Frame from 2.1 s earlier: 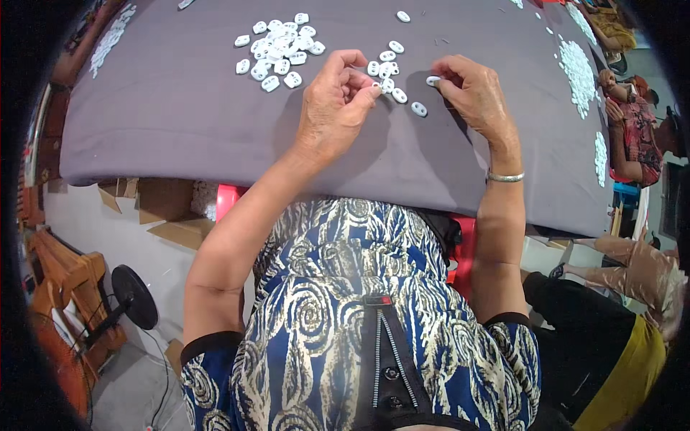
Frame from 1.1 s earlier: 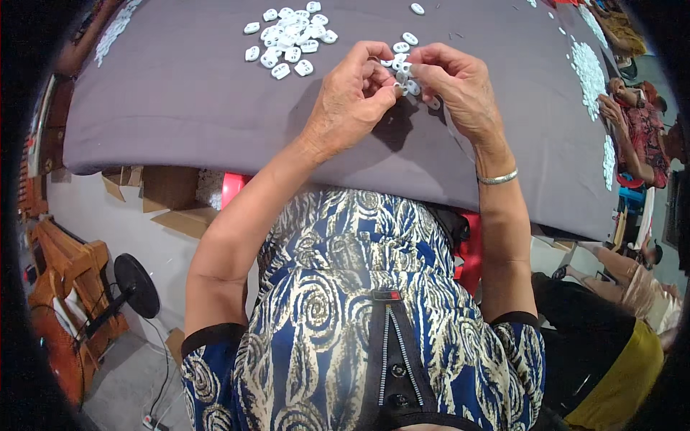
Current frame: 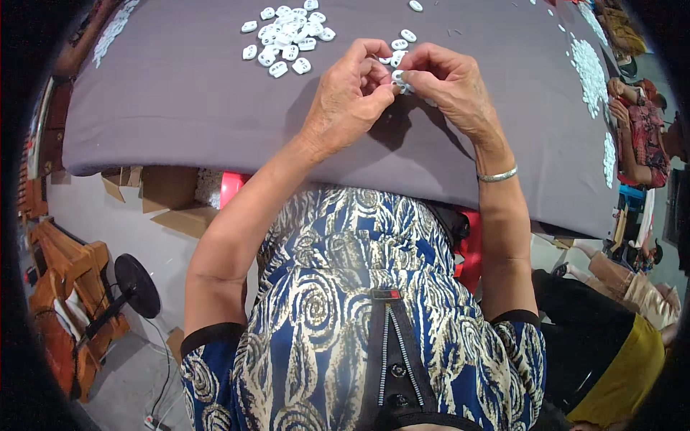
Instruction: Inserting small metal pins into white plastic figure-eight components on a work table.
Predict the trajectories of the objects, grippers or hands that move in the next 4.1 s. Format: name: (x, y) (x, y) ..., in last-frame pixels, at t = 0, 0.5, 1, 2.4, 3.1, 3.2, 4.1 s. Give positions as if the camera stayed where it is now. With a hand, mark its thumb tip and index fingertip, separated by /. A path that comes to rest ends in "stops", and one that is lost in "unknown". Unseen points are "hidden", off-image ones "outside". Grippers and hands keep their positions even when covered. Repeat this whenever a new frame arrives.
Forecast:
white oval plastic shell: (399, 77) (399, 73) (398, 75) hidden hidden hidden (355, 78)
left hand: (392, 88)/(387, 59) (391, 82)/(385, 55) (393, 79)/(390, 56) (394, 74)/(411, 78) (357, 51)/(380, 74) (354, 52)/(375, 74) (332, 31)/(380, 52)
right hand: (408, 77)/(402, 73) (400, 87)/(399, 70) (401, 85)/(396, 65) (364, 108)/(362, 95) (353, 109)/(354, 95) (353, 110)/(355, 96) (342, 91)/(361, 85)

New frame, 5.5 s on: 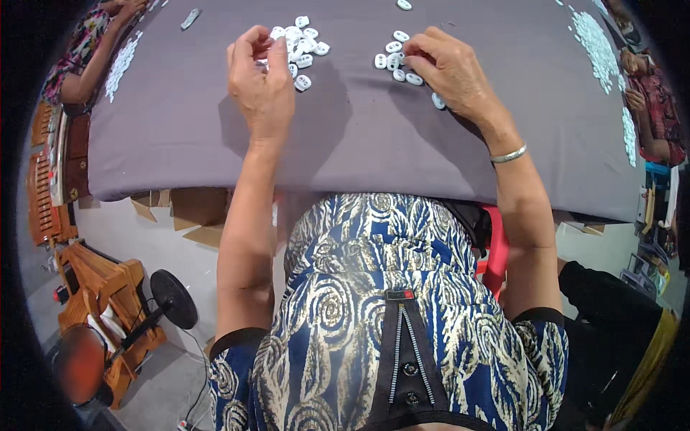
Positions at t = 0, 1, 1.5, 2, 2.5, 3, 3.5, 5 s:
white figure-eight plastic insert: (402, 58) (392, 84) (380, 68) (384, 67) (381, 78) (370, 69) (376, 73) (380, 74)
left hand: (277, 39)/(268, 30) (385, 80)/(383, 60) (377, 67)/(369, 50) (384, 74)/(378, 56) (381, 80)/(377, 61) (370, 70)/(363, 57) (376, 74)/(367, 59) (379, 76)/(370, 60)
right hand: (414, 54)/(411, 51) (401, 82)/(400, 75) (395, 67)/(395, 67) (396, 69)/(393, 75) (394, 80)/(394, 78) (468, 19)/(466, 21) (444, 26)/(452, 28) (384, 60)/(383, 65)

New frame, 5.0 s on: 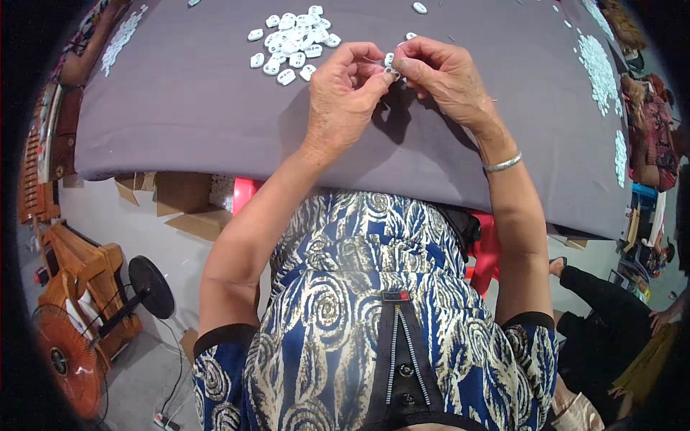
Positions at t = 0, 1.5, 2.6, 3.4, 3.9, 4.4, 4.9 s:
white oval plastic shell: (445, 106) (445, 106) (446, 85) (403, 60) stops
right hand: (396, 60)/(393, 64) (457, 102)/(457, 93) (454, 86)/(456, 79) (408, 56)/(403, 56) stops

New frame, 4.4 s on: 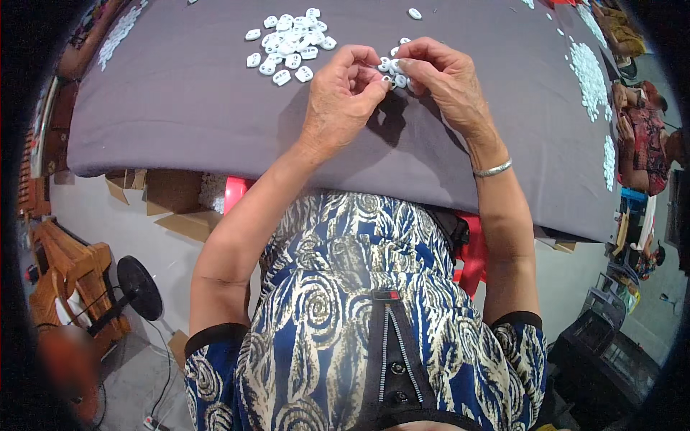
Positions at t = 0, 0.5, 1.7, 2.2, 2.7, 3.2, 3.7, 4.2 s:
white oval plastic shell: (396, 66) (397, 64) (399, 66) (398, 64) (401, 62) (382, 67) (362, 64) (362, 62)
white figure-eight plastic insert: (388, 81) (387, 80) hidden (388, 80) (389, 80) (372, 80) (347, 79) (345, 76)
right hand: (403, 62)/(396, 61) (403, 60)/(398, 60) (404, 60)/(400, 62) (405, 61)/(400, 61) (408, 59)/(401, 58) (392, 65)/(384, 62) (375, 66)/(367, 60) (370, 67)/(366, 60)

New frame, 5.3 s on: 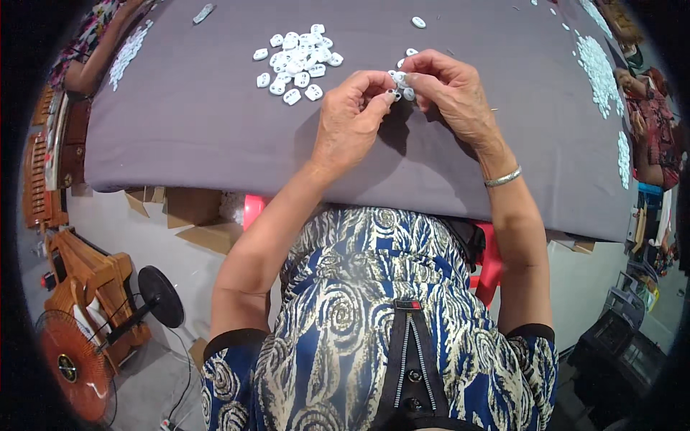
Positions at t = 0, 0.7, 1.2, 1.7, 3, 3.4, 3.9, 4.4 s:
white oval plastic shell: (400, 79) (400, 78) (399, 81) (392, 85) (400, 87) (402, 93) (384, 106) (383, 98)
left hand: (391, 95)/(393, 85) (391, 94)/(393, 85) (394, 93)/(383, 71) (390, 94)/(376, 69) (393, 93)/(387, 72) (393, 94)/(390, 75) (359, 67)/(411, 79) (342, 60)/(399, 74)
right hand: (409, 74)/(403, 76) (407, 73)/(401, 75) (406, 75)/(400, 75) (398, 81)/(396, 85) (392, 105)/(401, 79) (389, 109)/(405, 90) (368, 124)/(385, 107) (372, 110)/(384, 100)

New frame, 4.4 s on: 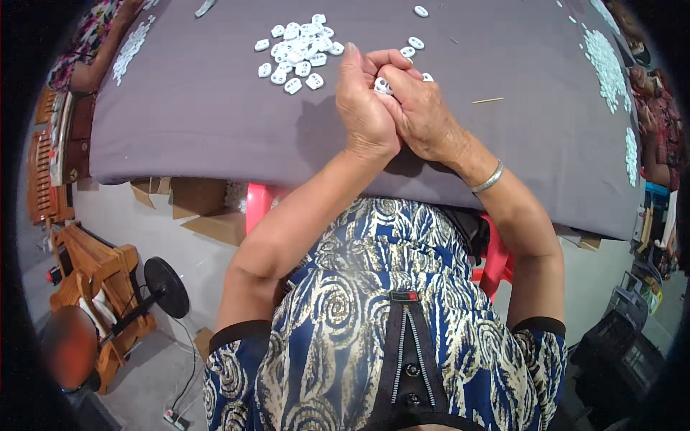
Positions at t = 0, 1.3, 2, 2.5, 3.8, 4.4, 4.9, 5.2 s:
left hand: (340, 48)/(399, 61) (377, 97)/(376, 88) (331, 72)/(326, 64) (357, 82)/(354, 75) (388, 66)/(379, 42) (391, 68)/(385, 47) (395, 74)/(387, 53) (399, 75)/(389, 55)
right hand: (371, 98)/(384, 88) (374, 112)/(386, 98) (412, 49)/(411, 39) (413, 61)/(412, 53) (400, 57)/(400, 61) (435, 34)/(433, 37) (452, 35)/(458, 33) (434, 39)/(436, 40)

